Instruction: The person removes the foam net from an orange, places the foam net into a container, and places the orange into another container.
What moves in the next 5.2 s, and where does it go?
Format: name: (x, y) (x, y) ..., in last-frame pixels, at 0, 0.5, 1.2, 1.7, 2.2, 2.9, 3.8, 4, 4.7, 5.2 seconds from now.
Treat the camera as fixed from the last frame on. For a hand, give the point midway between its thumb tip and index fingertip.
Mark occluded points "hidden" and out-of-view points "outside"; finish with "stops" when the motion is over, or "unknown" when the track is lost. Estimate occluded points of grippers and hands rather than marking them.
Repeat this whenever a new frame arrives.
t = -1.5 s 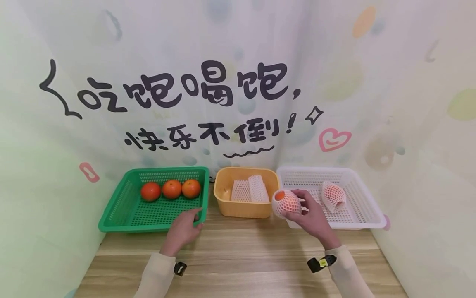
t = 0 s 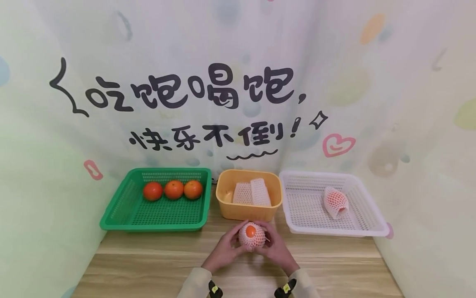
orange: (252, 236) (253, 239) (249, 243) (247, 242) (248, 244) (248, 241) (247, 246) (247, 246) (246, 247) (243, 245)

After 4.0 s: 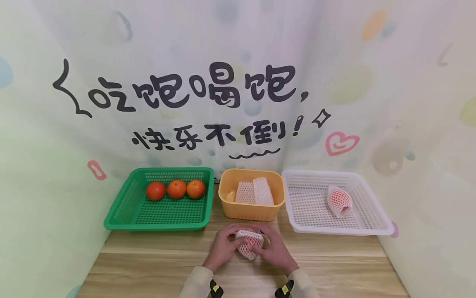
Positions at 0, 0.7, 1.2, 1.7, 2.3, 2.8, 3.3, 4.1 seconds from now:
orange: (250, 245) (249, 246) (246, 244) (245, 247) stops
white foam net: (250, 243) (249, 243) (247, 241) (247, 240) (244, 238) (250, 223) (250, 190) (240, 183)
left hand: (247, 234) (247, 238) (246, 237) (244, 236) (246, 244) stops
right hand: (249, 236) (249, 236) (247, 238) (247, 236) (248, 234) (252, 217) (253, 185) (242, 180)

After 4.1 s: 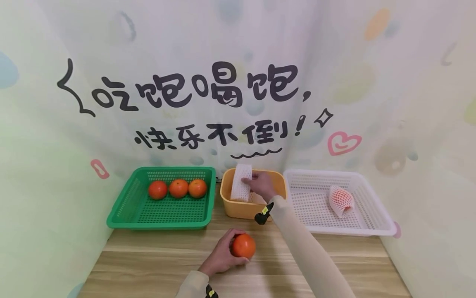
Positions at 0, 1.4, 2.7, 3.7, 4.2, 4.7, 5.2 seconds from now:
orange: (244, 247) (221, 225) (195, 196) (199, 205) stops
left hand: (247, 246) (222, 221) (198, 194) (201, 201) (201, 197) (205, 193) (210, 202)
right hand: (244, 180) (237, 193) (200, 226) (201, 225) (201, 226) (200, 228) (218, 214)

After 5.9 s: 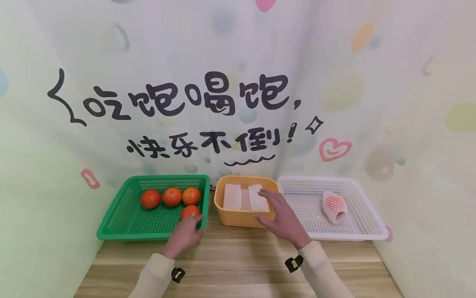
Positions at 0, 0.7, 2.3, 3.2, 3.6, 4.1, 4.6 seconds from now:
orange: (335, 206) (335, 206) hidden (330, 193) (319, 188) (303, 191) (282, 198)
white foam net: (335, 207) (335, 207) hidden (329, 195) (318, 188) (300, 191) (280, 198)
right hand: (256, 204) (304, 187) unknown

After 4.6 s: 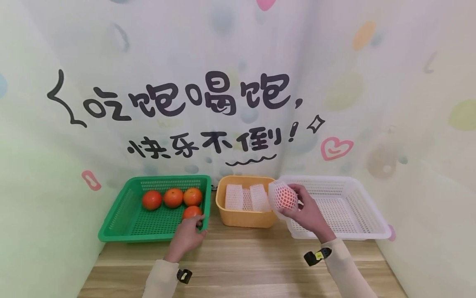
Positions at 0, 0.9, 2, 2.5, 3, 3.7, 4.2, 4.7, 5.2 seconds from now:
orange: (285, 198) (256, 226) (246, 247) (247, 250) stops
white foam net: (283, 198) (254, 226) (245, 249) stops
left hand: (206, 223) (229, 223) (244, 242) stops
right hand: (282, 197) (255, 226) (247, 245) stops

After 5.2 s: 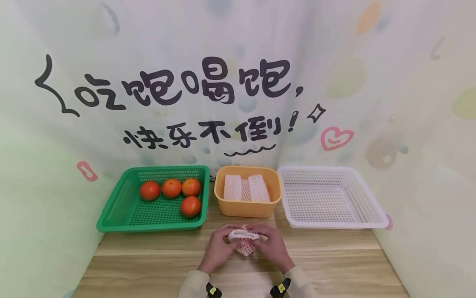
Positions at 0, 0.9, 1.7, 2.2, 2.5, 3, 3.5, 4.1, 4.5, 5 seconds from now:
orange: (245, 243) (244, 243) (242, 242) (242, 243) (242, 243) (242, 243) (242, 243) (239, 237) (232, 225) (202, 201)
white foam net: (244, 239) (244, 238) (245, 235) (249, 213) (251, 192) (250, 182) stops
left hand: (243, 235) (247, 240) (243, 236) (244, 242) (245, 243) (245, 244) (245, 243) (241, 235) (233, 222) (203, 199)
right hand: (247, 235) (248, 231) (250, 223) (254, 203) (254, 183) (252, 174) (254, 177) (255, 179) (248, 183) (230, 202)

